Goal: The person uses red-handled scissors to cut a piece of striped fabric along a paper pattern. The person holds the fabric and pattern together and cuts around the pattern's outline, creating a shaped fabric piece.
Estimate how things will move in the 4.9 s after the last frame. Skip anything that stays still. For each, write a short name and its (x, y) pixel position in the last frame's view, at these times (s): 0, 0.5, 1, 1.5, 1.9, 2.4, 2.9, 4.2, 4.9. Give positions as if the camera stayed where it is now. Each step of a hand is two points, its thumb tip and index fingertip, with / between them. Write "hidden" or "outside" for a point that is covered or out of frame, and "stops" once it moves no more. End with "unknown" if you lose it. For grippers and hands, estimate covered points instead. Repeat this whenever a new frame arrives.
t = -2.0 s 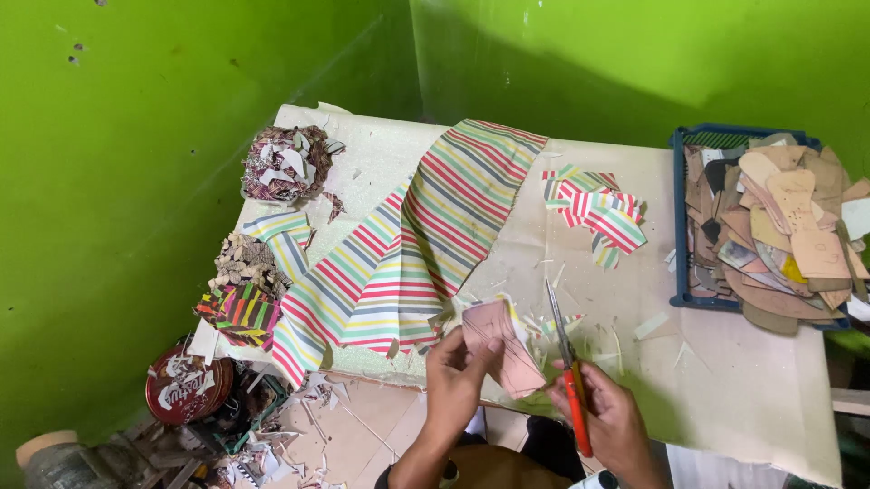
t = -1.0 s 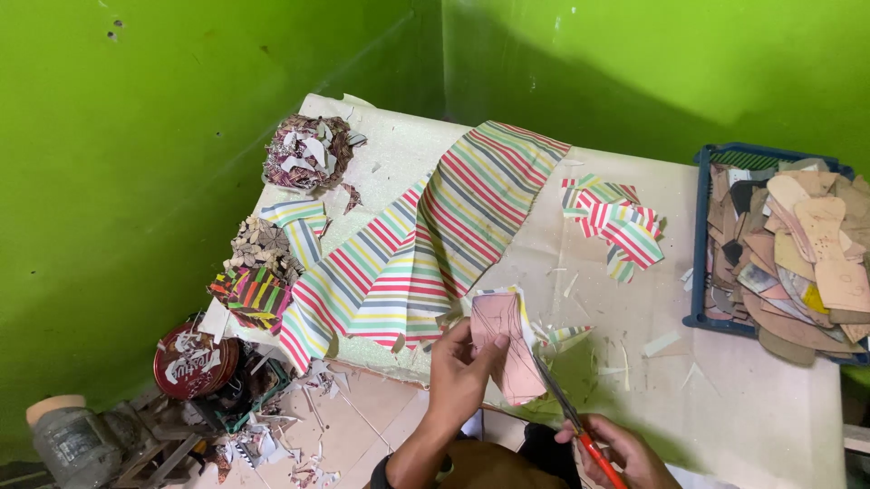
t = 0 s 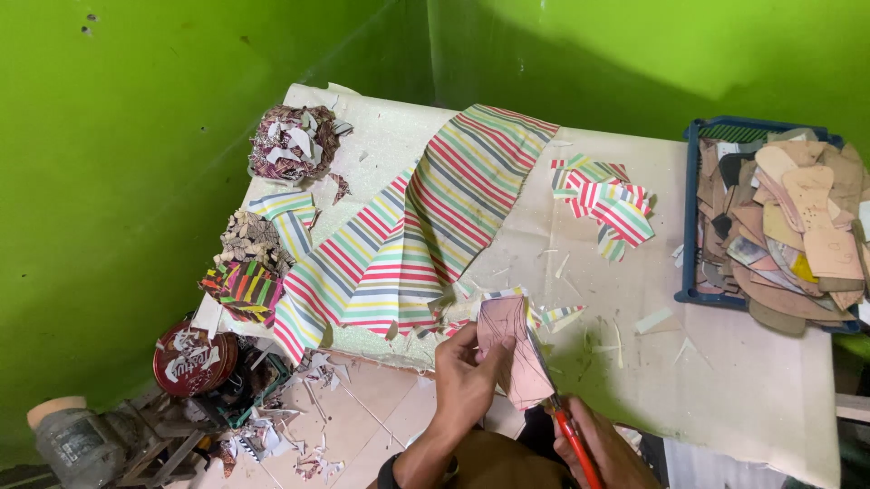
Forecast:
red-handled scissors: (557, 407) (558, 413) (557, 415) (557, 413) (558, 413) (559, 413) (564, 414) (570, 356) (570, 398)
pink paper pattern with striped fabric piece: (514, 350) (516, 358) (518, 360) (521, 363) (520, 361) (522, 363) (526, 363) (527, 358) (504, 347)
left hand: (508, 341)/(510, 337) (510, 347)/(513, 338) (514, 347)/(517, 339) (516, 352)/(516, 333) (515, 352)/(514, 327) (518, 351)/(516, 329) (522, 350)/(520, 328) (524, 336)/(527, 331) (487, 316)/(493, 310)
right hand: (557, 439)/(559, 403) (552, 441)/(556, 412) (551, 447)/(555, 422) (565, 410)/(553, 417) (554, 443)/(544, 411) (568, 393)/(555, 422) (541, 455)/(547, 397) (553, 386)/(561, 366) (575, 445)/(571, 403)

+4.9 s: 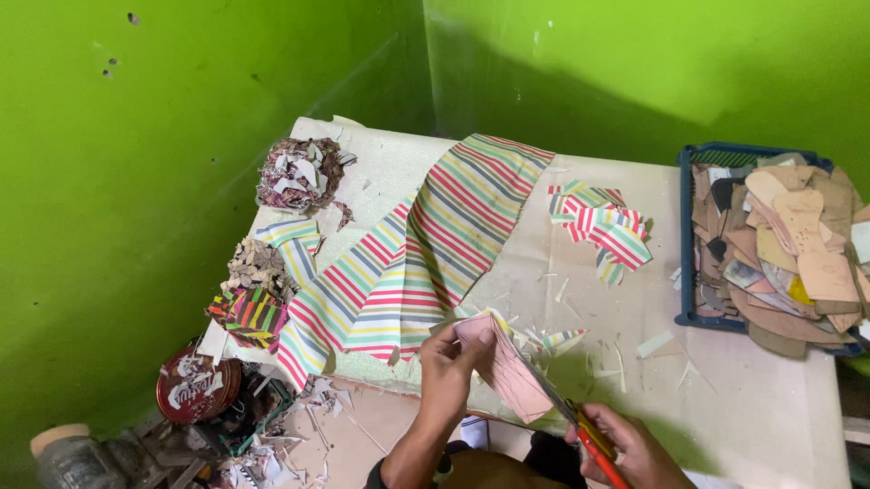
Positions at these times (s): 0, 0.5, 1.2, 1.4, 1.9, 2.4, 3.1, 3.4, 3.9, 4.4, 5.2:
red-handled scissors: (572, 417) (574, 418) (570, 439) (572, 441) (572, 446) (569, 446) (564, 434) (565, 421) (568, 431) (558, 432) (556, 430)
pink paper pattern with striped fabric piece: (504, 365) (505, 379) (522, 399) (523, 403) (524, 410) (520, 417) (523, 418) (513, 416) (485, 430) (468, 425) (465, 424)
left hand: (486, 335)/(492, 329) (492, 343)/(499, 340) (509, 361)/(513, 361) (509, 365)/(514, 365) (508, 371)/(513, 370) (511, 379)/(511, 362) (513, 380)/(514, 363) (504, 377)/(508, 361) (506, 394)/(512, 386) (494, 393)/(508, 385) (494, 395)/(501, 389)
right hand: (578, 466)/(574, 423) (587, 455)/(571, 420) (554, 459)/(545, 406) (556, 463)/(548, 411) (556, 473)/(552, 417) (562, 488)/(548, 411) (544, 483)/(551, 424) (569, 486)/(554, 419) (580, 441)/(557, 439) (579, 480)/(552, 443) (585, 483)/(553, 450)

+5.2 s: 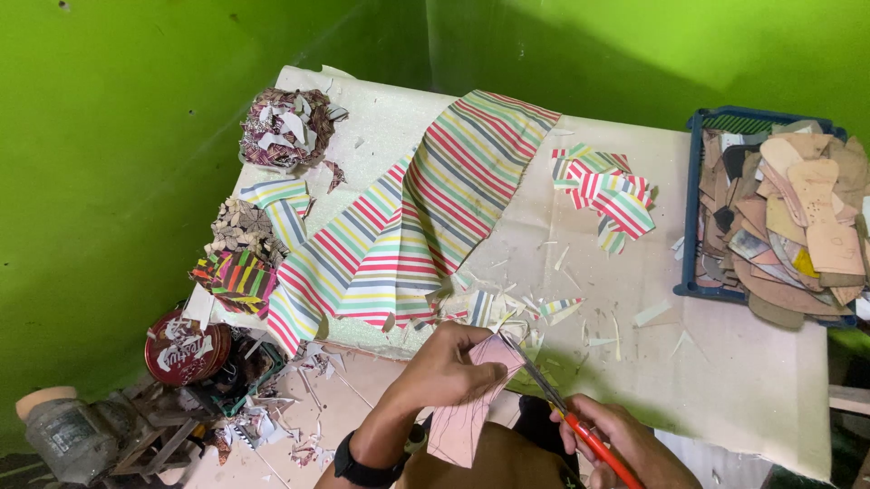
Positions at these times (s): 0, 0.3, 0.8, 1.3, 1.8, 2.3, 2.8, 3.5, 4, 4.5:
red-handled scissors: (561, 406) (563, 408) (573, 395) (571, 370) (600, 324) (591, 329) (588, 333) (584, 345) (617, 349) (560, 378)
pink paper pattern with striped fabric piece: (470, 399) (469, 399) (469, 395) (483, 330) (526, 334) (531, 345) (541, 366) (536, 369) (524, 362) (502, 406)
left hand: (502, 372)/(508, 365) (500, 370)/(503, 367) (501, 366)/(506, 362) (479, 289)/(484, 280) (523, 290)/(529, 284) (523, 310)/(525, 302) (531, 332)/(535, 322) (531, 327)/(534, 316) (495, 336)/(496, 328) (493, 400)/(487, 343)
right hand: (594, 462)/(555, 424) (587, 461)/(558, 432) (585, 417)/(574, 416) (578, 401)/(578, 380) (591, 352)/(578, 329) (563, 376)/(569, 347) (567, 384)/(569, 346) (561, 399)/(562, 354) (573, 386)/(586, 361) (545, 402)/(561, 377)

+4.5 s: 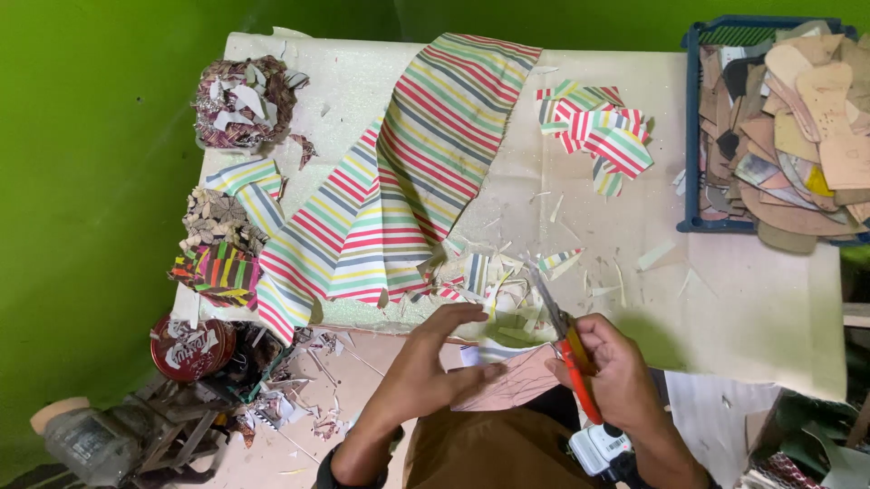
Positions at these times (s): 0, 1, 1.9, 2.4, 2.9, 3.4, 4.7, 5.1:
red-handled scissors: (564, 340) (624, 345) (750, 409) (726, 410) (728, 409) (734, 412) (736, 420) (763, 415)
pink paper pattern with striped fabric piece: (506, 376) (580, 396) (682, 399) (682, 401) (685, 401) (686, 396) (695, 401) (691, 403)
left hand: (495, 374)/(482, 316) (624, 389)/(600, 384) (717, 384)/(697, 382) (717, 383)/(701, 383) (718, 386)/(701, 384) (720, 380)/(704, 377) (727, 388)/(707, 389) (721, 390)/(693, 396)
right hand: (550, 365)/(566, 338) (618, 377)/(627, 354) (770, 437)/(729, 424) (755, 426)/(720, 436) (751, 411)/(717, 439) (759, 410)/(721, 438) (761, 418)/(738, 441) outside/(733, 417)

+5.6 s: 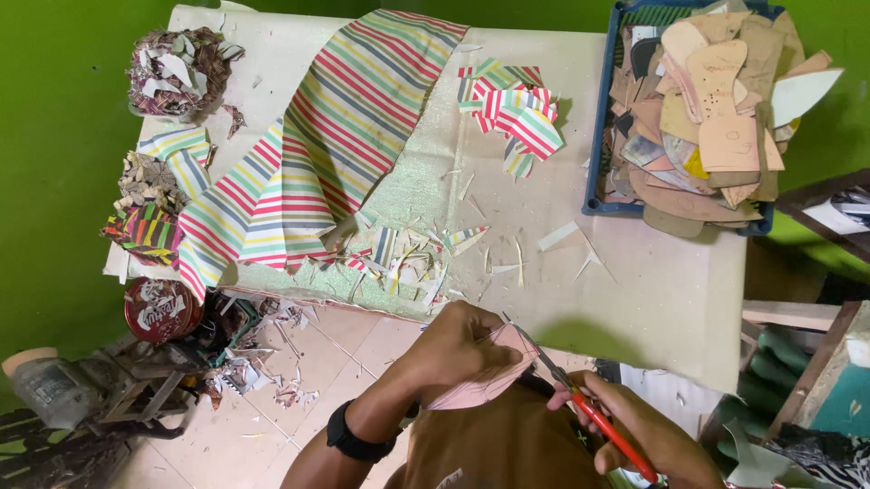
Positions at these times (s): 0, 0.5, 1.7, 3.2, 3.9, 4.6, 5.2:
red-handled scissors: (570, 387) (565, 388) (563, 382) (561, 369) (555, 387) (562, 421) (565, 418)
pink paper pattern with striped fabric piece: (487, 371) (486, 373) (484, 370) (472, 357) (472, 380) (486, 405) (485, 405)
left hand: (516, 358)/(507, 359) (517, 361)/(506, 361) (512, 357)/(495, 361) (498, 342)/(477, 346) (495, 369)/(498, 362) (510, 399)/(500, 393) (515, 396)/(492, 397)
right hand: (588, 477)/(556, 400) (579, 450)/(557, 396) (576, 404)/(554, 396) (583, 450)/(551, 367) (549, 482)/(570, 358) outside/(554, 420) outside/(553, 412)

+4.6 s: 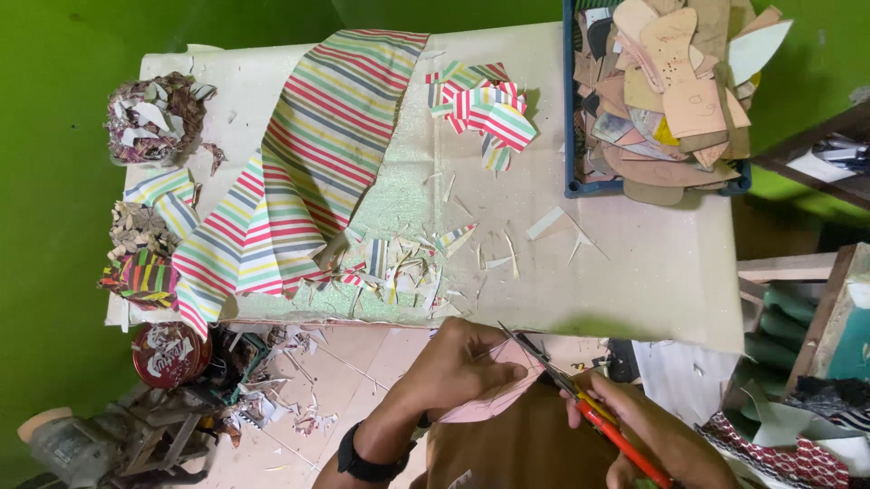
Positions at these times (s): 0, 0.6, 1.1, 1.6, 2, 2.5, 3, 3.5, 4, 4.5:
red-handled scissors: (574, 393) (577, 390) (575, 387) (567, 381) (566, 382) (555, 369) (523, 347) (441, 337) (437, 308) (455, 254)
pink paper pattern with striped fabric piece: (495, 384) (494, 384) (494, 380) (487, 378) (487, 379) (480, 371) (448, 351) (370, 340) (306, 330) (284, 306)
left hand: (517, 374)/(507, 371) (523, 372)/(500, 376) (519, 367)/(505, 369) (514, 367)/(505, 367) (511, 366)/(502, 366) (507, 357)/(506, 352) (475, 337)/(462, 340) (397, 330)/(375, 330) (330, 317)/(316, 318) (290, 270)/(301, 268)
right hand: outside/(567, 394) (601, 470)/(565, 387) (612, 459)/(570, 392) (614, 466)/(559, 389) (614, 458)/(559, 387) (604, 443)/(546, 378) (561, 411)/(522, 354) (450, 399)/(444, 343) (426, 343)/(432, 328) (453, 280)/(468, 259)

